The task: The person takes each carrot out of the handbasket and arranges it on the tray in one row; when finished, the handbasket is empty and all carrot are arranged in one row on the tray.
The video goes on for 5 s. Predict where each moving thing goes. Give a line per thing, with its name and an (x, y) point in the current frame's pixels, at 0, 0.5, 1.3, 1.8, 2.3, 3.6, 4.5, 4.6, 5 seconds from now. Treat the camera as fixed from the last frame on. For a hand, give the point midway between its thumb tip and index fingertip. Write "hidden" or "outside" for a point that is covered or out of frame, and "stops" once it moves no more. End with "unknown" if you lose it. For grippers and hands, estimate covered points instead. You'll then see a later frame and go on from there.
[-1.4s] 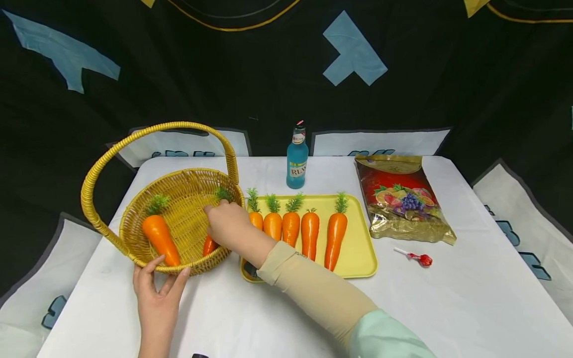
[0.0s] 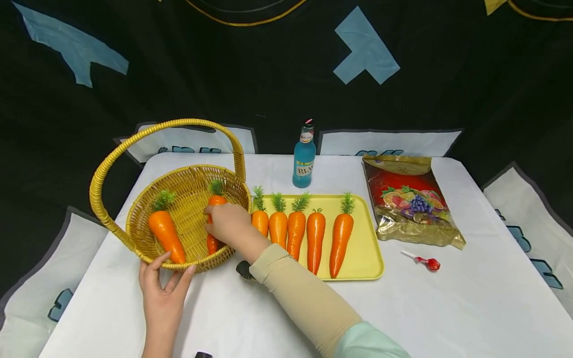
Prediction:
orange carrot with green top: (214, 224) (214, 215) (220, 201) (277, 205) (347, 213) (360, 240) (353, 240) stops
right hand: (199, 219) (197, 211) (209, 196) (266, 202) (339, 207) (350, 226) (338, 228) stops

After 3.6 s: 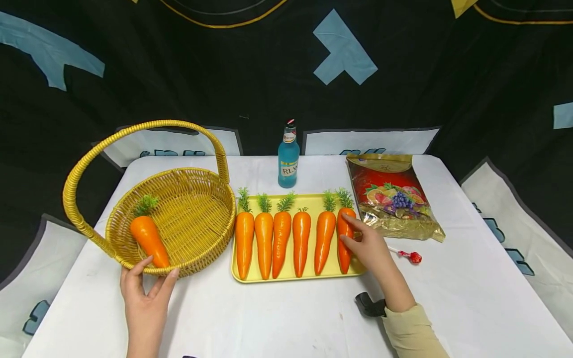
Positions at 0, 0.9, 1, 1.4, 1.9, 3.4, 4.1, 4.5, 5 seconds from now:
right hand: (335, 224) (324, 226) (324, 227) (325, 225) (317, 212) (160, 229) (149, 233) (143, 235) (139, 240)

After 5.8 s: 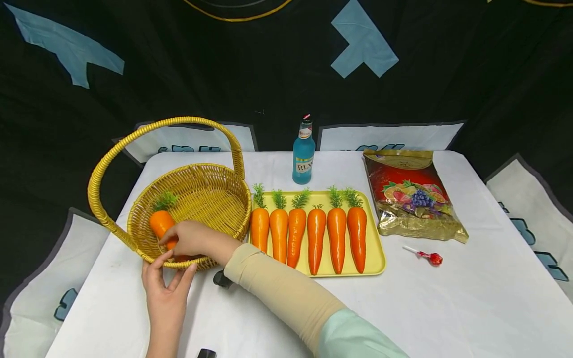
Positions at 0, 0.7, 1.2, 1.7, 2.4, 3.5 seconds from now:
thick orange carrot with green top: (167, 233) (176, 214) (231, 209) (308, 214) (375, 232) (373, 232)
right hand: (160, 248) (165, 227) (222, 224) (298, 229) (363, 236) (358, 238)

